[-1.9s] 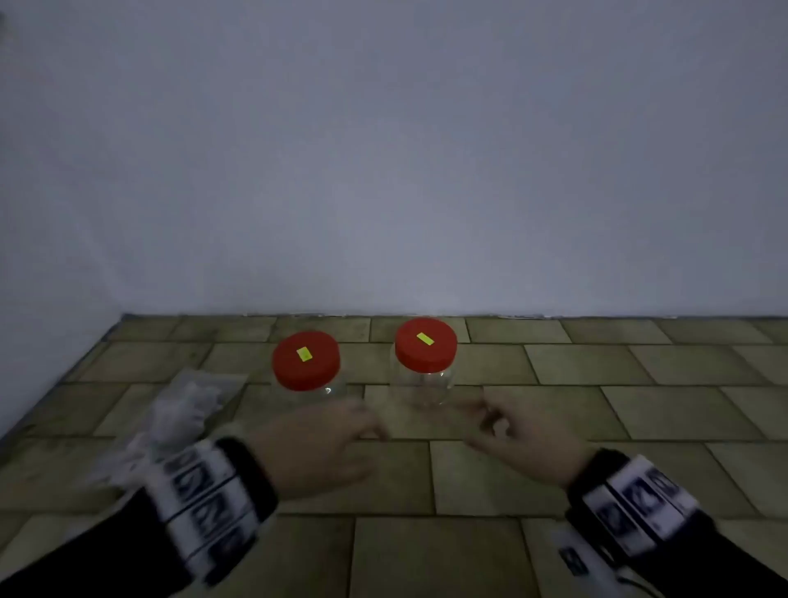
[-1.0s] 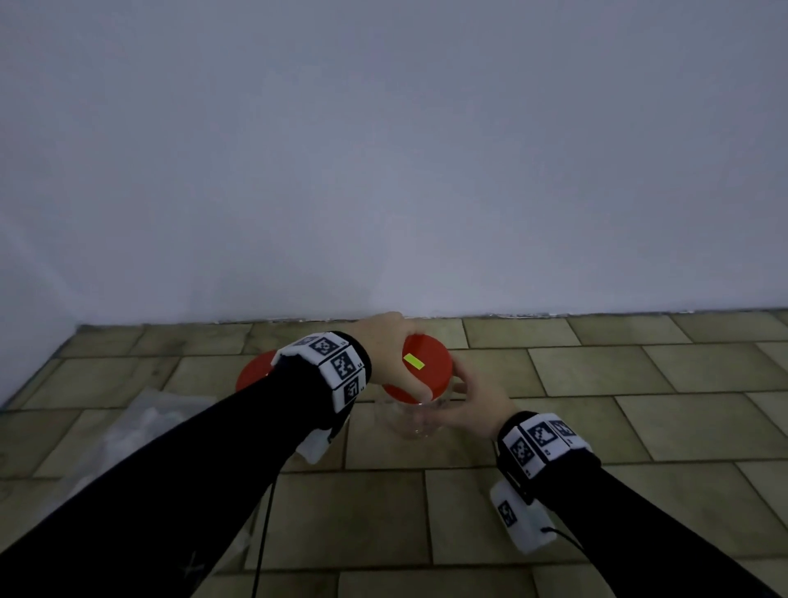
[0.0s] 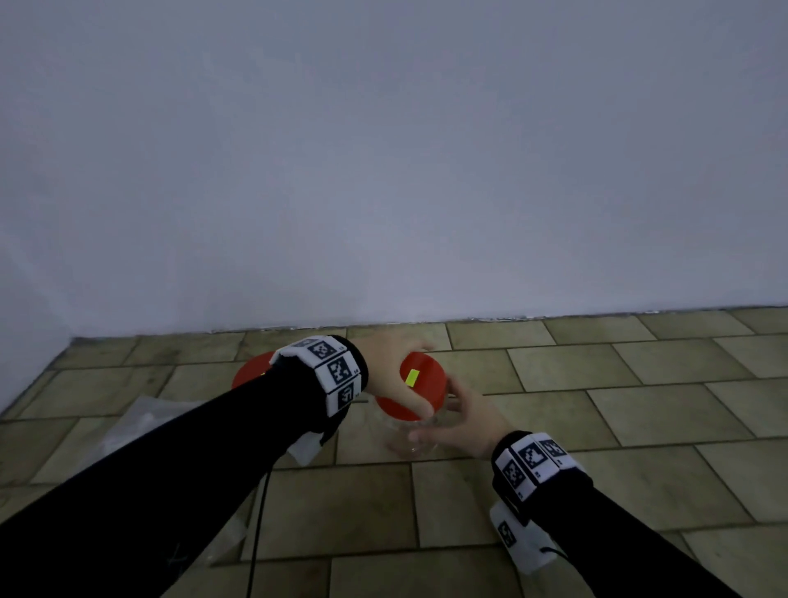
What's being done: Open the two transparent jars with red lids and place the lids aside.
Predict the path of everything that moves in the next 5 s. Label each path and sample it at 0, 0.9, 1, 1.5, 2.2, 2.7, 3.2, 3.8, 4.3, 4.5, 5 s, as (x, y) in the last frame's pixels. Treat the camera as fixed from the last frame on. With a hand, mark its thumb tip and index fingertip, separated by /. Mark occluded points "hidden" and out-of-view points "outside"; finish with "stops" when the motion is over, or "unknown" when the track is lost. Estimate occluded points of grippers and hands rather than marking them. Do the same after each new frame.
red lid with yellow sticker: (412, 385) (407, 385) (406, 385) (407, 387) (399, 361) (375, 456) (327, 466) stops
red lid with yellow sticker: (252, 371) (252, 371) (252, 371) (252, 371) (252, 371) (252, 371) (252, 371) (265, 387) stops
transparent jar: (410, 428) (407, 430) (407, 431) (408, 431) (423, 413) (439, 401) stops
left hand: (436, 411)/(432, 350) (446, 393)/(409, 359) (440, 399)/(418, 355) (441, 410)/(424, 359) (424, 378)/(401, 323) (397, 479)/(374, 407) (387, 440)/(379, 395) (260, 415)/(270, 360) (271, 420)/(283, 354) (276, 418)/(283, 356) (264, 427)/(291, 349)
right hand: (408, 438)/(427, 370) (405, 441)/(426, 374) (403, 441)/(426, 373) (402, 444)/(424, 374) (408, 445)/(443, 375) (423, 435)/(465, 374) (412, 406)/(481, 349) (257, 441)/(299, 371) (258, 436)/(294, 371) (254, 439)/(300, 370) (243, 443)/(301, 375)

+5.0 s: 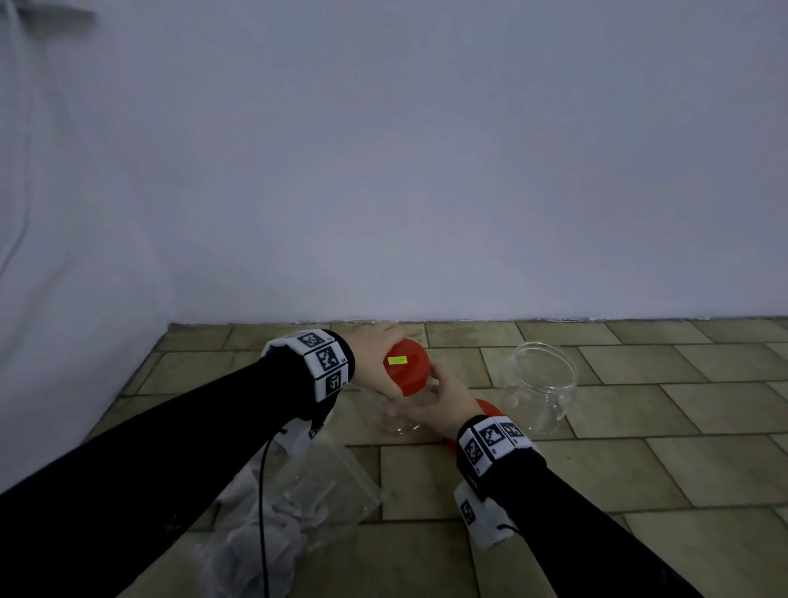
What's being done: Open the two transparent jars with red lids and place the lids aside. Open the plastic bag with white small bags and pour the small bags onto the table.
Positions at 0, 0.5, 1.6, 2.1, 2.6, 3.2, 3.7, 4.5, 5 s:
red lid with yellow sticker: (404, 366) (408, 370) (412, 372) (418, 372) (418, 373) (422, 352) (347, 378) (349, 390) (347, 392)
transparent jar: (396, 407) (403, 413) (408, 414) (414, 416) (414, 415) (416, 403) (419, 381) (412, 372) (412, 372)
left hand: (405, 399)/(414, 333) (434, 387)/(412, 338) (439, 382)/(418, 345) (448, 382)/(412, 346) (427, 399)/(431, 344) (447, 367)/(429, 322) (359, 401)/(359, 350) (365, 399)/(364, 364) (326, 457)/(325, 432)
right hand: (385, 413)/(417, 358) (397, 418)/(429, 364) (398, 421)/(433, 365) (403, 417)/(436, 368) (405, 422)/(437, 367) (405, 424)/(437, 370) (411, 407)/(442, 360) (399, 389)/(459, 332) (359, 454)/(358, 458)

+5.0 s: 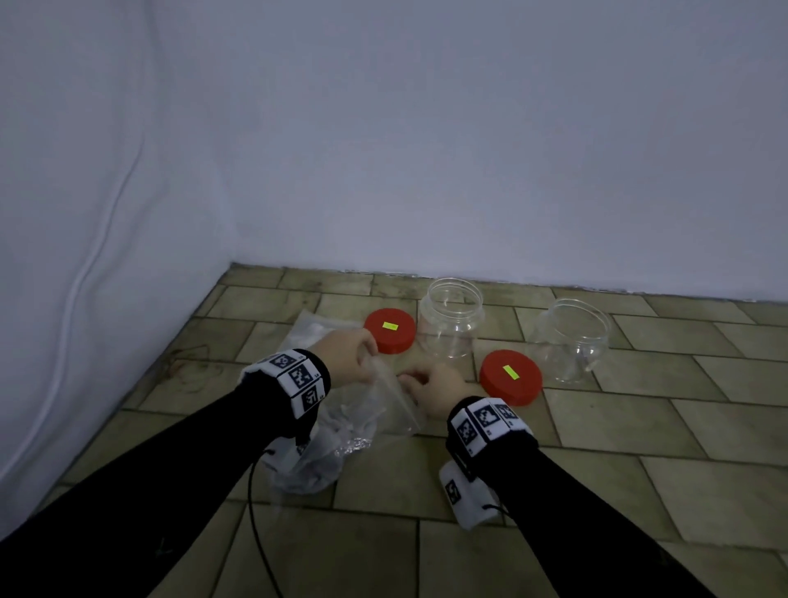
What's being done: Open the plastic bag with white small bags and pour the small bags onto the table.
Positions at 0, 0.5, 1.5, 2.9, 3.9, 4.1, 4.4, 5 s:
clear zip plastic bag: (345, 425) (361, 405) (351, 419) (395, 425) (449, 438) (453, 440) (467, 434) (484, 445)
left hand: (372, 376)/(372, 357) (412, 365)/(380, 366) (389, 362)/(383, 373) (362, 362)/(341, 381) (393, 392)/(386, 392) (399, 407)/(390, 393) (409, 381)/(404, 384) (449, 370)/(442, 376)
right hand: (401, 377)/(399, 383) (406, 360)/(394, 366) (392, 364)/(386, 377) (461, 378)/(472, 390) (510, 422)/(514, 426) (516, 421)/(517, 429) (529, 430)/(532, 446) (527, 448)/(534, 468)

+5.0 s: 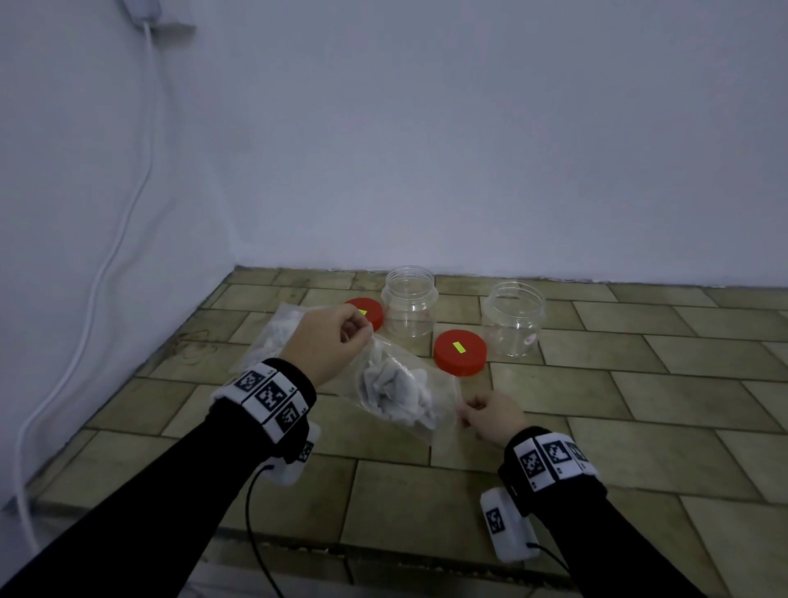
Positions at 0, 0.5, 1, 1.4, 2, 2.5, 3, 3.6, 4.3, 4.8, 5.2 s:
clear zip plastic bag: (394, 385) (390, 383) (383, 390) (372, 397) (374, 387) (367, 400) (363, 396) (353, 400) (347, 382) (348, 375) (340, 381)
small white sachet: hidden hidden hidden hidden (457, 401) (484, 385) stops
left hand: (369, 326)/(364, 332) (373, 318)/(372, 322) (353, 323)/(352, 327) (342, 349)/(341, 351) (328, 329)/(328, 332) (330, 345)/(329, 349) (309, 335)/(309, 339) (316, 348)/(315, 351) (300, 334)/(301, 337) (313, 327)/(314, 329) (299, 331)/(300, 335)
right hand: (457, 404)/(459, 419) (446, 407)/(449, 423) (438, 400)/(432, 403) (407, 421)/(401, 410) (459, 414)/(464, 405) (415, 409)/(405, 387) (436, 431)/(440, 434) (404, 412)/(391, 398) (437, 406)/(442, 408) (411, 399)/(401, 397) (432, 414)/(427, 409)

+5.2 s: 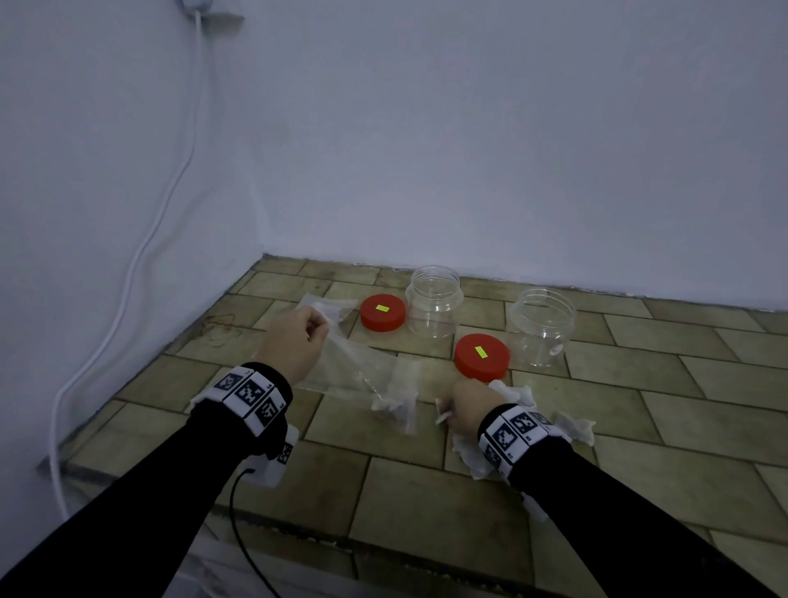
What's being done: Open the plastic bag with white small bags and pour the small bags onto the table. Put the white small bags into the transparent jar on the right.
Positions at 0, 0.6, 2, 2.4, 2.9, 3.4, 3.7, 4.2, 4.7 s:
clear zip plastic bag: (359, 376) (353, 377) (316, 359) (290, 400) (299, 405) (284, 399) stops
left hand: (323, 322)/(323, 327) (320, 330)/(321, 334) (269, 339)/(271, 319) (269, 371)/(267, 363) (279, 403)/(277, 385) unknown
right hand: (449, 417)/(444, 412) (410, 420)/(407, 406) (363, 342)/(363, 321) (316, 394)/(322, 380) (323, 405)/(322, 391) unknown

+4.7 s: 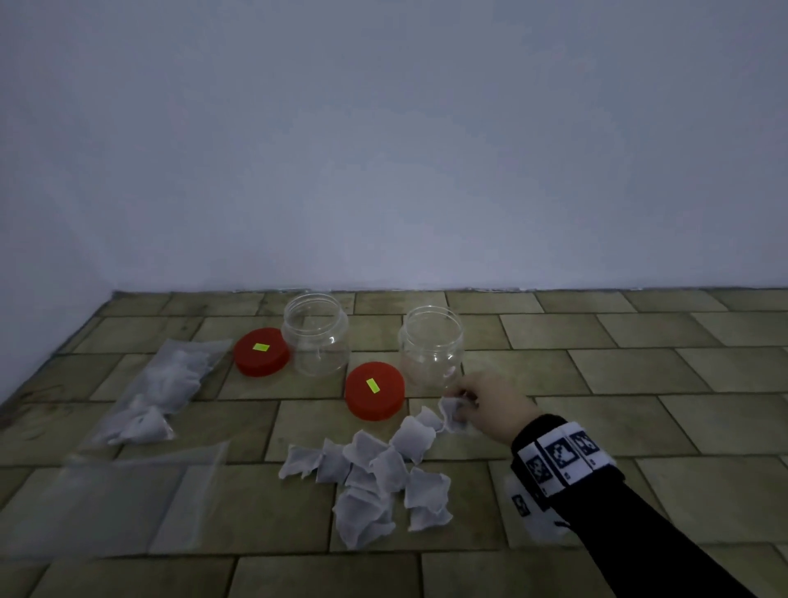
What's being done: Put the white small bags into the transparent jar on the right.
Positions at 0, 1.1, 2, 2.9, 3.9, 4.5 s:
small white sachet: (427, 498) (427, 498) (427, 498) hidden hidden (437, 368)

